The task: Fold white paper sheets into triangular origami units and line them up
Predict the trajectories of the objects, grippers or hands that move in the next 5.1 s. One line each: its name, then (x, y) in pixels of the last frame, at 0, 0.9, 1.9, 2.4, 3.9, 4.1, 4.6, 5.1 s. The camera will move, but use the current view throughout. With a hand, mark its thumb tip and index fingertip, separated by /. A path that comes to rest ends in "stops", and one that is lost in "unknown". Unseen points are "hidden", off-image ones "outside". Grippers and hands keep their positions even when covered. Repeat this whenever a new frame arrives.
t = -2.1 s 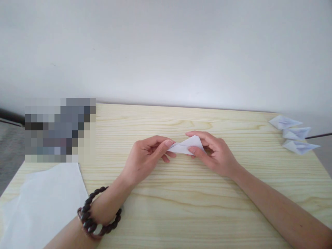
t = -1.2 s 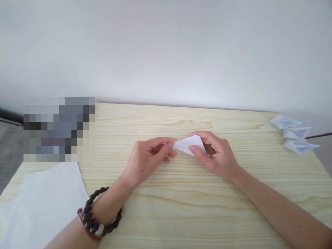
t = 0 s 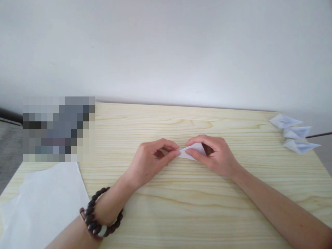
folded white paper: (192, 151) (182, 136) (184, 143) (185, 146) (176, 127) (177, 125) (177, 130) (173, 128)
left hand: (180, 153)/(179, 151) (174, 144)/(173, 139) (178, 154)/(173, 163) (182, 159)/(179, 143) (178, 136)/(172, 127) (175, 134)/(172, 122) (171, 137)/(174, 120) (173, 128)/(174, 116)
right hand: (188, 152)/(186, 148) (195, 138)/(192, 140) (196, 139)/(193, 144) (195, 142)/(192, 143) (177, 131)/(181, 133) (178, 130)/(178, 129) (178, 131)/(179, 126) (184, 128)/(176, 125)

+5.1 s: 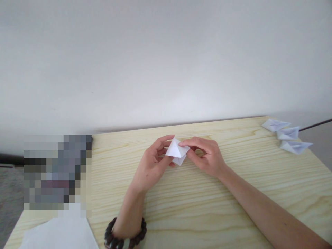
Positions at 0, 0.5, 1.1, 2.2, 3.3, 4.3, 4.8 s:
folded white paper: (177, 151) (177, 153) (175, 156) (175, 161) (177, 150) (181, 160) (174, 150)
left hand: (177, 153)/(175, 138) (173, 149)/(173, 138) (175, 148)/(175, 141) (176, 148)/(177, 148) (176, 148)/(182, 151) (184, 161)/(178, 175) (181, 156)/(179, 157)
right hand: (187, 150)/(179, 148) (188, 148)/(177, 148) (181, 153)/(180, 149) (180, 154)/(186, 163) (184, 147)/(188, 157) stops

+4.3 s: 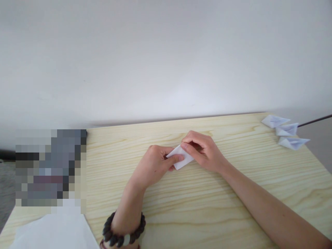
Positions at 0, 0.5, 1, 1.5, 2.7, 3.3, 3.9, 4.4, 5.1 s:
folded white paper: (181, 155) (173, 145) (175, 139) (176, 147) (175, 144) (172, 145) (172, 145) (172, 146) (175, 146)
left hand: (184, 156)/(177, 171) (180, 151)/(178, 152) (181, 152)/(179, 156) (179, 146)/(176, 164) (174, 154)/(171, 144) (171, 146)/(170, 144) (168, 147)/(172, 145) (165, 146)/(169, 144) (169, 144)/(170, 139)
right hand: (184, 145)/(185, 151) (184, 143)/(188, 151) (185, 139)/(192, 149) (184, 144)/(194, 154) (188, 144)/(179, 133) (181, 147)/(177, 144) (179, 146)/(175, 146) (179, 144)/(178, 145) (182, 141)/(177, 136)

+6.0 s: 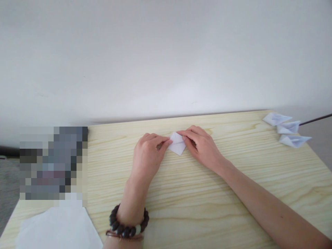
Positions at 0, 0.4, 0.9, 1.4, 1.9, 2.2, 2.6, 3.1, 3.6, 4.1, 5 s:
folded white paper: (177, 143) (177, 143) (177, 143) (177, 144) (178, 144) (176, 142) (174, 141) (177, 143) (178, 146) (176, 150) (177, 147)
left hand: (169, 141)/(170, 141) (168, 140)/(169, 138) (168, 140)/(170, 137) (168, 141)/(173, 138) (168, 140)/(172, 136) (172, 142)/(171, 134) (172, 141)/(173, 140) (177, 142)/(177, 138) (177, 141)/(177, 141) (175, 141)/(175, 143) (177, 141)/(173, 136)
right hand: (184, 137)/(176, 134) (184, 137)/(177, 134) (186, 137)/(179, 137) (186, 140)/(176, 144) (190, 139)/(183, 143) (182, 141)/(182, 138) (181, 141)/(181, 139) (182, 142)/(181, 136) (183, 143)/(184, 144) (180, 148)/(183, 149) (184, 145)/(187, 151)

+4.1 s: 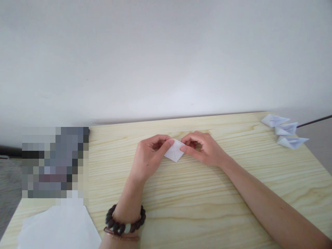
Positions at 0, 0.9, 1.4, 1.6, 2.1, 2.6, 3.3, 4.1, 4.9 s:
folded white paper: (175, 151) (176, 148) (176, 149) (177, 147) (177, 152) (179, 148) (176, 143) (176, 140) (178, 143)
left hand: (174, 141)/(174, 144) (176, 142)/(173, 137) (178, 145)/(177, 145) (176, 142)/(178, 142) (175, 142)/(175, 145) (176, 142)/(175, 138) (176, 143)/(174, 139) (174, 143)/(165, 131) (166, 143)/(174, 142)
right hand: (179, 149)/(182, 149) (183, 146)/(186, 152) (182, 147)/(185, 153) (184, 144)/(186, 152) (183, 147)/(191, 155) (186, 142)/(191, 151) (184, 143)/(190, 153) (182, 150)/(186, 153) (187, 143)/(181, 141)

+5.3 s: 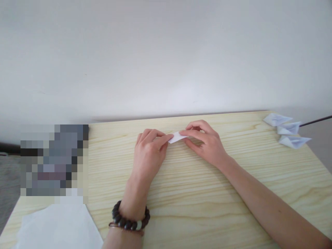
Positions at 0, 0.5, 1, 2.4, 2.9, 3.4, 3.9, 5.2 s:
left hand: (166, 140)/(174, 136) (170, 143)/(175, 138) (172, 141)/(173, 139) (170, 140)/(167, 141) (171, 140)/(172, 138) (174, 140)/(171, 132) (174, 141)/(175, 139) (182, 146)/(179, 160)
right hand: (187, 138)/(178, 134) (184, 142)/(178, 138) (183, 137)/(183, 139) (181, 138)/(188, 142) (179, 139)/(186, 140) (182, 138)/(186, 135) (182, 142)/(180, 136) (189, 139)/(194, 149)

